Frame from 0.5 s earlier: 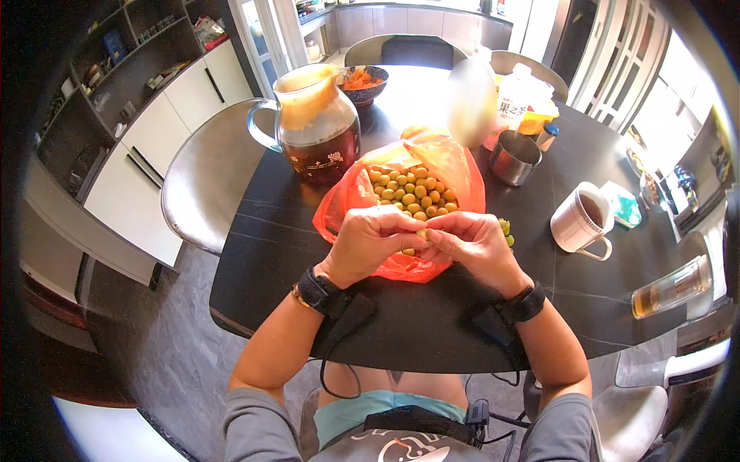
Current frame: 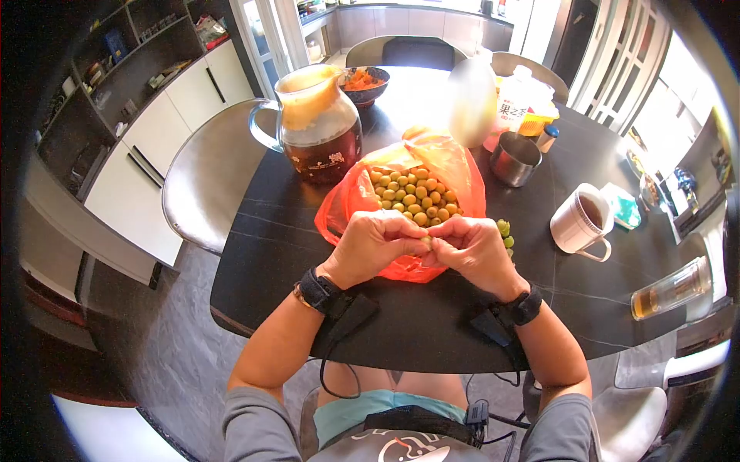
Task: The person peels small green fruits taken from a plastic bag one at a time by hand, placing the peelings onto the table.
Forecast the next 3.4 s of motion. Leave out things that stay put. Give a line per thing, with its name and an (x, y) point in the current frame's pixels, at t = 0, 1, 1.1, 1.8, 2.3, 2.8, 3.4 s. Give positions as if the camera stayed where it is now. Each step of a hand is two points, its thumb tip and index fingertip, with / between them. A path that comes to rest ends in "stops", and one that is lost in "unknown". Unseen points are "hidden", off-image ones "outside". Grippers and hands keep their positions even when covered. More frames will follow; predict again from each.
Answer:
left hand: (420, 247)/(423, 237) (421, 236)/(424, 225) (420, 241)/(422, 227) (419, 232)/(425, 222) (419, 238)/(423, 224) (422, 239)/(423, 230) (424, 238)/(421, 233)
right hand: (432, 240)/(426, 238) (434, 234)/(425, 226) (432, 237)/(424, 228) (443, 232)/(437, 228) (435, 233)/(427, 226) (434, 235)/(428, 227) (437, 232)/(421, 222)

